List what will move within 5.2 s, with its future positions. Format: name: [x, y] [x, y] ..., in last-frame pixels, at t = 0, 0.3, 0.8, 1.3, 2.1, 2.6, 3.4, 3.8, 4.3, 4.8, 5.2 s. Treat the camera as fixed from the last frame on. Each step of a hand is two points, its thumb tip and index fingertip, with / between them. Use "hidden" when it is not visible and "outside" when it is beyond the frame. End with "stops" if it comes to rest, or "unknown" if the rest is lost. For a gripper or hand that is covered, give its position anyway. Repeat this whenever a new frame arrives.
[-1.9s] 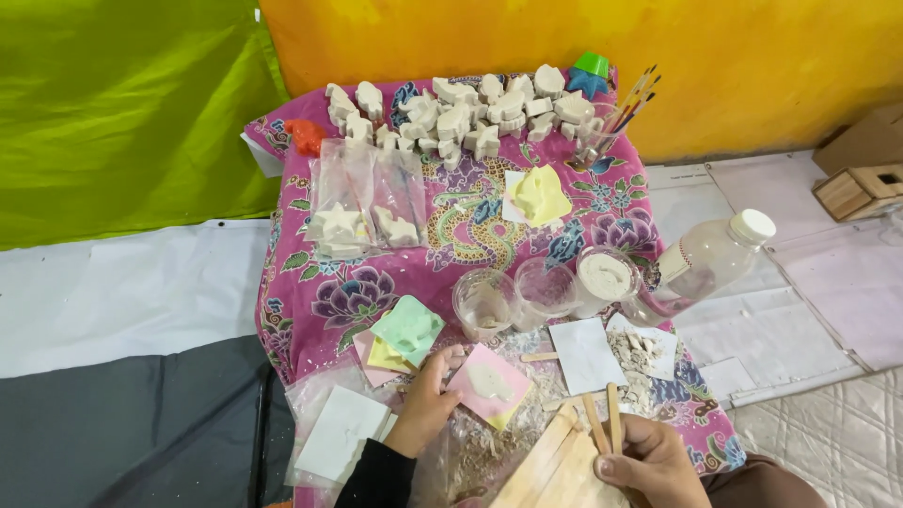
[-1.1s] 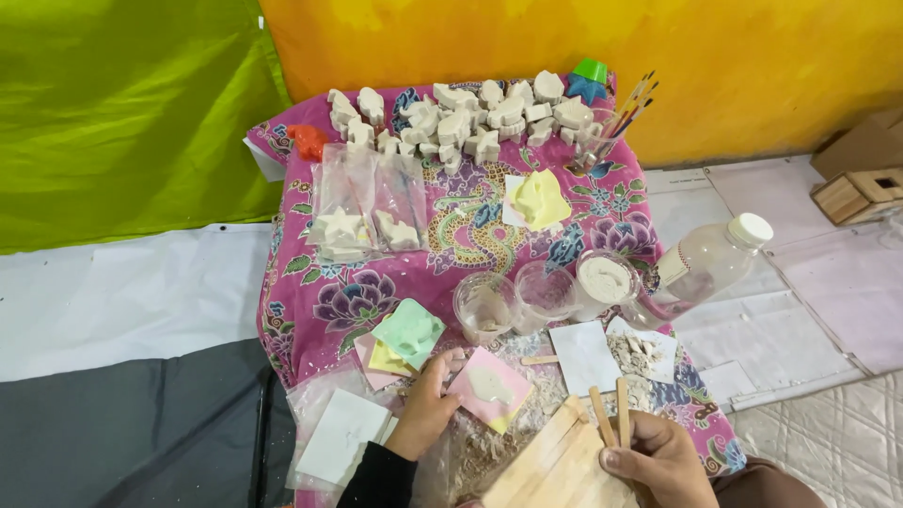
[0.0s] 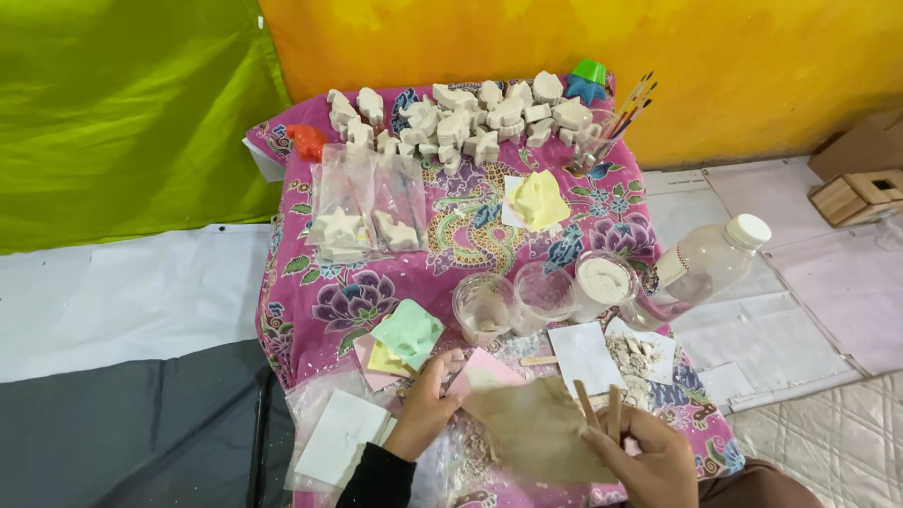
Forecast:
wooden craft-stick board: [543, 429] [547, 425] [533, 459] [547, 462] [535, 445] [544, 413] [527, 424] [525, 429] [524, 433] [520, 427] [518, 425]
pair of wooden craft sticks: [601, 412] [605, 407] [604, 410] [612, 406] [617, 400] [620, 381] [609, 395] [603, 399] [597, 407] [609, 397] [602, 402]
pink square mold with plaster: [484, 378] [482, 380] [488, 387] [487, 385] [488, 379] [472, 382] [503, 396] stops
left hand: [454, 399]/[460, 351] [454, 398]/[462, 351] [453, 398]/[463, 352] [451, 397]/[462, 351] [452, 395]/[460, 350] [457, 386]/[454, 351] [500, 422]/[455, 392] [497, 429]/[488, 392] [495, 424]/[493, 396] [489, 422]/[484, 388] [489, 425]/[487, 416]
right hand: [589, 436]/[598, 442] [589, 432]/[597, 436] [590, 443]/[600, 447] [598, 443]/[606, 446] [598, 430]/[596, 426] [598, 409]/[601, 416] [587, 414]/[579, 414] [588, 412]/[603, 368] [587, 420]/[578, 382] [600, 406]/[599, 401] [602, 413]/[603, 399]

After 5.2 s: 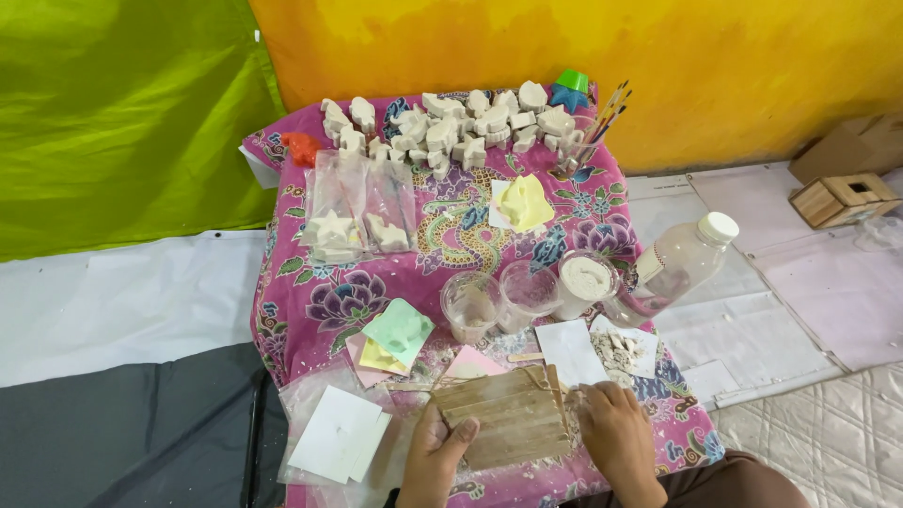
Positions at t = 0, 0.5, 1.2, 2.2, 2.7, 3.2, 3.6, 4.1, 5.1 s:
wooden craft-stick board: [502, 418] [509, 421] [508, 420] [565, 427] [565, 418] [584, 404] [534, 465] [513, 471] [566, 394]
pair of wooden craft sticks: [575, 388] [557, 388] stops
left hand: [474, 418]/[473, 410] [481, 417]/[476, 390] [489, 421]/[475, 388] [569, 485]/[547, 440] [568, 474]/[565, 456] [560, 496]/[563, 462] [442, 379]/[440, 355] [447, 393]/[445, 368] [459, 403]/[457, 366]
right hand: [587, 409]/[587, 395] [571, 422]/[563, 400] [568, 443]/[569, 425] [663, 454]/[686, 440] [592, 450]/[589, 438] [615, 440]/[618, 429] [582, 468]/[574, 447] [548, 461]/[556, 474] [578, 403]/[587, 414]

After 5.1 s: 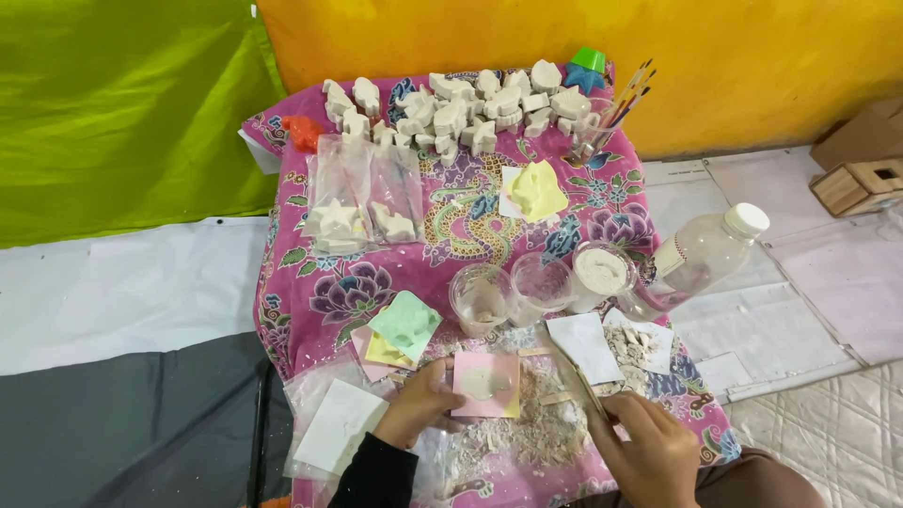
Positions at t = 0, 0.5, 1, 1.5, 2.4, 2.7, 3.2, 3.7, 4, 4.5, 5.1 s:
wooden craft-stick board: [581, 394] [530, 441] [522, 465] [528, 460] [537, 410] [553, 391] [531, 428] [528, 448] [528, 434] [530, 446] [553, 393]
right hand: [594, 403]/[603, 415] [579, 443]/[578, 444] [570, 468]/[576, 464] [575, 466]/[587, 461] [576, 423]/[579, 429] [581, 414]/[592, 424] [570, 428]/[575, 433] [572, 444]/[584, 450] [572, 431]/[579, 432] [574, 441]/[586, 447] [575, 412]/[585, 424]

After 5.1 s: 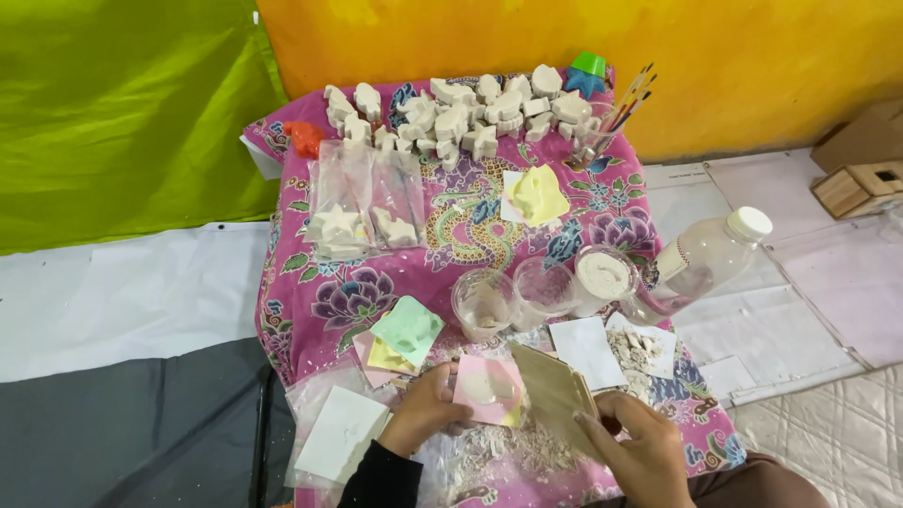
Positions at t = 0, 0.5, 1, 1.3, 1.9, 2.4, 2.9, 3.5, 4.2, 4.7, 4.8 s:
wooden craft-stick board: [557, 398] [542, 427] [534, 466] [565, 412] [599, 391] [611, 385] [607, 393] stops
left hand: [474, 414]/[468, 369] [473, 416]/[457, 366] [471, 412]/[470, 374] [472, 414]/[468, 371] [473, 417]/[467, 371] [471, 415]/[467, 370] [456, 392]/[458, 376] [460, 387]/[462, 371] [459, 388]/[460, 373] [459, 402]/[459, 367] [459, 402]/[460, 370]
right hand: [579, 417]/[589, 429] [584, 426]/[593, 434] [588, 426]/[596, 432] [597, 405]/[604, 414] [614, 390]/[621, 406] [654, 380]/[662, 403] [564, 406]/[562, 387] [519, 402]/[524, 373] [542, 396]/[542, 393] [611, 374]/[598, 334] [626, 375]/[601, 348]

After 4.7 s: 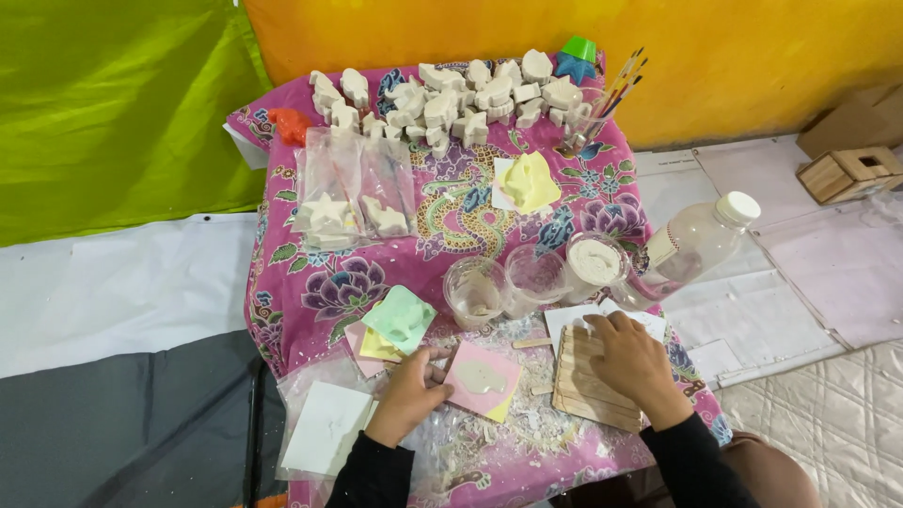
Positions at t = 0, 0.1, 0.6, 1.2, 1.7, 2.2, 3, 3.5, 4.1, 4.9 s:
pink square mold with plaster: [481, 378] [481, 376] [486, 380] [505, 384] [505, 384] [505, 384] hidden hidden hidden hidden
white paper square: [566, 319] [566, 319] [589, 335] [763, 410] [690, 484] [567, 441] [482, 394] [475, 385] [466, 374] [462, 374]
left hand: [451, 389]/[451, 355] [452, 389]/[452, 358] [450, 389]/[454, 361] [425, 382]/[417, 360] [537, 419]/[514, 370] [478, 394]/[489, 395] [458, 379]/[457, 371] [455, 375]/[453, 363] [464, 367]/[448, 350] [458, 370]/[453, 361]
right hand: [601, 358]/[588, 319] [616, 358]/[592, 333] [610, 326]/[605, 317] [638, 337]/[639, 329] [606, 395]/[613, 375] [601, 372]/[545, 370] [520, 391]/[512, 380] [506, 392]/[507, 378] [484, 410]/[481, 370] [465, 430]/[460, 371]

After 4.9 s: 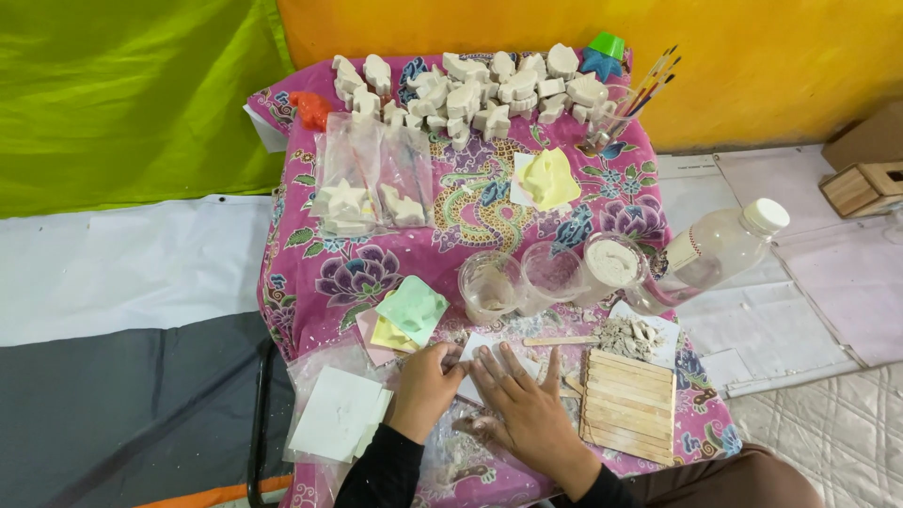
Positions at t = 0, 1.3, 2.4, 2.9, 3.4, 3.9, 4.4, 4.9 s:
white paper square: [487, 364] [493, 374] [486, 367] [485, 367] [488, 370] [495, 377] [497, 378] [505, 389]
left hand: [467, 363]/[462, 354] [476, 366]/[462, 356] [465, 361]/[462, 355] [462, 361]/[461, 356] [462, 362]/[462, 359] [476, 363]/[462, 358] [472, 363]/[459, 366] [482, 368]/[470, 379]
right hand: [472, 423]/[471, 364] [495, 422]/[515, 360] [464, 430]/[469, 367] [463, 414]/[471, 355] [485, 413]/[499, 356] [501, 430]/[517, 370] [526, 396]/[549, 357] [517, 389]/[524, 381]

